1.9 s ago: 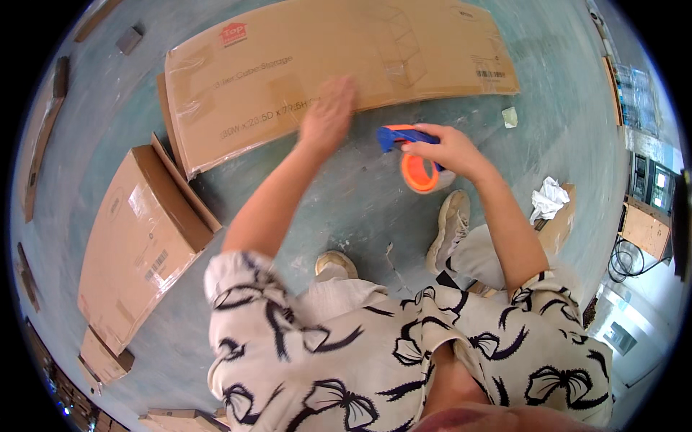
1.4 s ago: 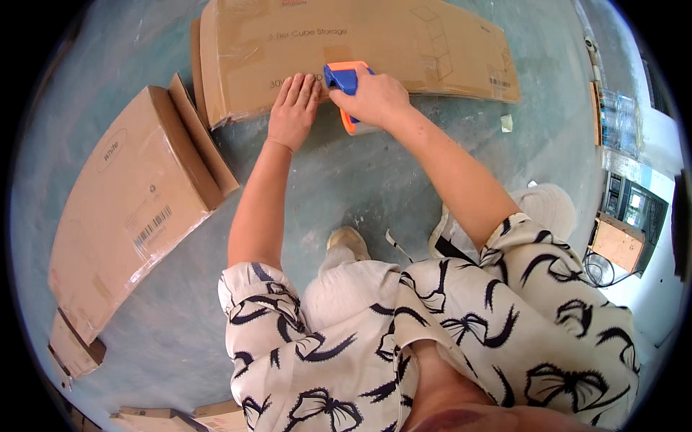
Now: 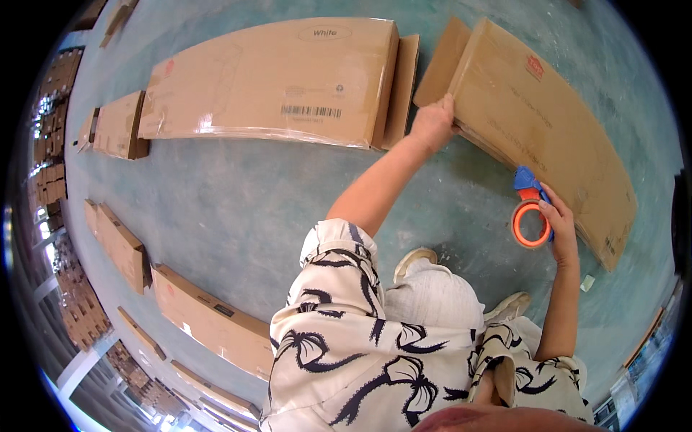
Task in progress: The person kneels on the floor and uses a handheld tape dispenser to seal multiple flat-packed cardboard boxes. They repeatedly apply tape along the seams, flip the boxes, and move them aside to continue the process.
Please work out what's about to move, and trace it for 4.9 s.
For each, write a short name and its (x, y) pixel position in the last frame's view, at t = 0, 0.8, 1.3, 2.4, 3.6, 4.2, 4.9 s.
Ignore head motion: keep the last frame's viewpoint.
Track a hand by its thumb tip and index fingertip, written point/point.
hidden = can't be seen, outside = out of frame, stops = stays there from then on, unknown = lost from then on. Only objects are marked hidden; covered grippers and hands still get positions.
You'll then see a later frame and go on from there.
long printed cardboard box: (546, 135) (560, 188) (560, 183) (565, 187) (565, 187) (541, 182) (572, 208)
orange and blue tape dispenser: (532, 207) (526, 212) (507, 245) (555, 273) (526, 232) (620, 313) (612, 309)
left hand: (459, 130)/(450, 102) (488, 209)/(496, 201) (489, 214)/(503, 196) (518, 210)/(521, 217) (380, 151)/(351, 155) (362, 121)/(327, 145) (563, 275)/(573, 273)
right hand: (544, 203)/(540, 187) (513, 217)/(535, 203) (495, 231)/(502, 224) (539, 290)/(556, 256) (517, 264)/(513, 255) (606, 317)/(611, 303) (597, 306)/(604, 293)

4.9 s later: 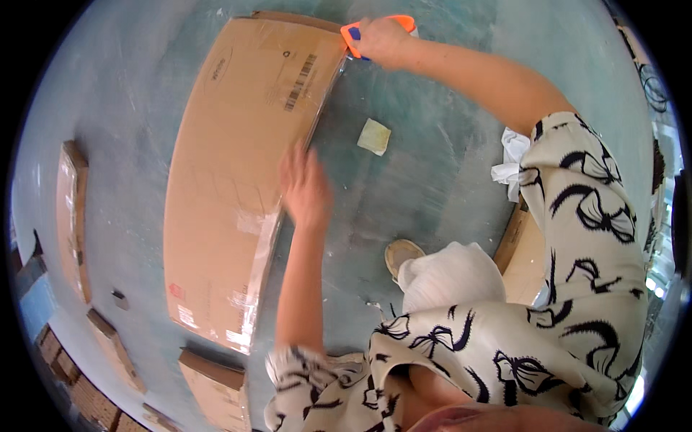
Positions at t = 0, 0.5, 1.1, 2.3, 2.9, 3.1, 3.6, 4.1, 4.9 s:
long printed cardboard box: (243, 173) (243, 173) (243, 173) (188, 228) (196, 221) (197, 222) (206, 221) stops
orange and blue tape dispenser: (376, 36) (474, 53) (323, 74) (202, 245) stops
left hand: (319, 168)/(313, 151) (334, 65)/(310, 43) (318, 201)/(310, 199) (277, 219)/(245, 213) (293, 219)/(253, 204) (290, 214)/(257, 200) (295, 224)/(259, 203) (303, 248)/(274, 218) (303, 240)/(303, 230)
right hand: (387, 56)/(365, 46) (482, 83)/(476, 52) (347, 80)/(331, 52) (285, 225)/(290, 201) (319, 170)/(323, 160) (290, 177)/(296, 185) (295, 171)/(307, 161) (257, 144)/(255, 135) (255, 140)/(254, 134)

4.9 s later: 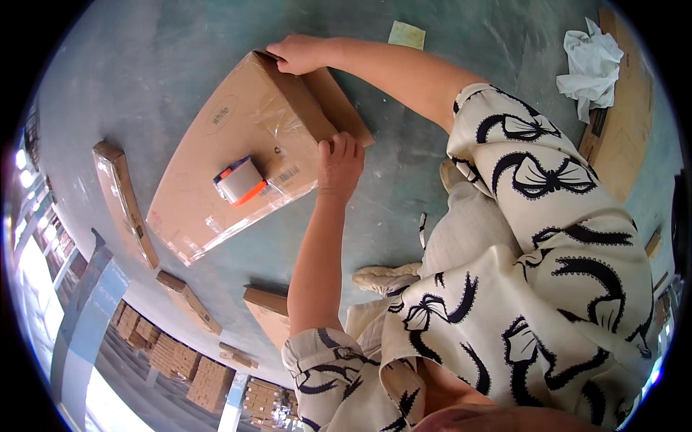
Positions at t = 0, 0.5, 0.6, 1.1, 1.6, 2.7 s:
left hand: (350, 157)/(348, 147) (356, 158)/(354, 150) (356, 149)/(353, 137) (360, 155)/(359, 145) (363, 159)/(362, 152) (362, 164)/(355, 152)
right hand: (277, 63)/(276, 58) (278, 61)/(282, 55) (277, 61)/(280, 52) (286, 59)/(288, 56) (283, 68)/(290, 72) (285, 61)/(281, 78)

